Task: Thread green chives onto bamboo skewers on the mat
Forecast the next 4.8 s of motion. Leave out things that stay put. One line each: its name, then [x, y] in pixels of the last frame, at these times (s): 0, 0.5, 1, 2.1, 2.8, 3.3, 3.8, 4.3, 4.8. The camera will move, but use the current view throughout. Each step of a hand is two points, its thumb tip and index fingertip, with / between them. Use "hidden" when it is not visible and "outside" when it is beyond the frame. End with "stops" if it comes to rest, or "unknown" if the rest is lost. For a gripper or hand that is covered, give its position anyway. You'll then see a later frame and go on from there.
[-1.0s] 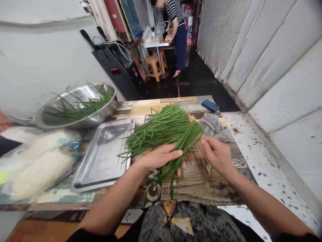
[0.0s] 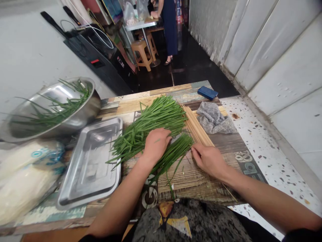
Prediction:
left hand: [170, 137]/[171, 135] [172, 136]/[173, 136] [173, 134]/[176, 133] [172, 134]/[177, 131] [170, 135]/[170, 134] [172, 135]/[173, 135] [174, 133]/[177, 132] [175, 137]/[180, 135] [174, 135]/[175, 133]

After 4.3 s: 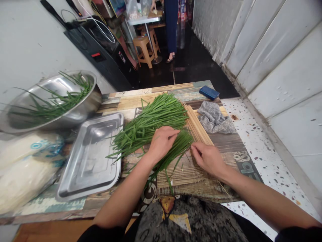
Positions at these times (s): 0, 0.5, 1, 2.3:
left hand: [176, 135]/[181, 133] [174, 132]/[176, 131] [174, 133]/[174, 133] [175, 130]/[178, 132]

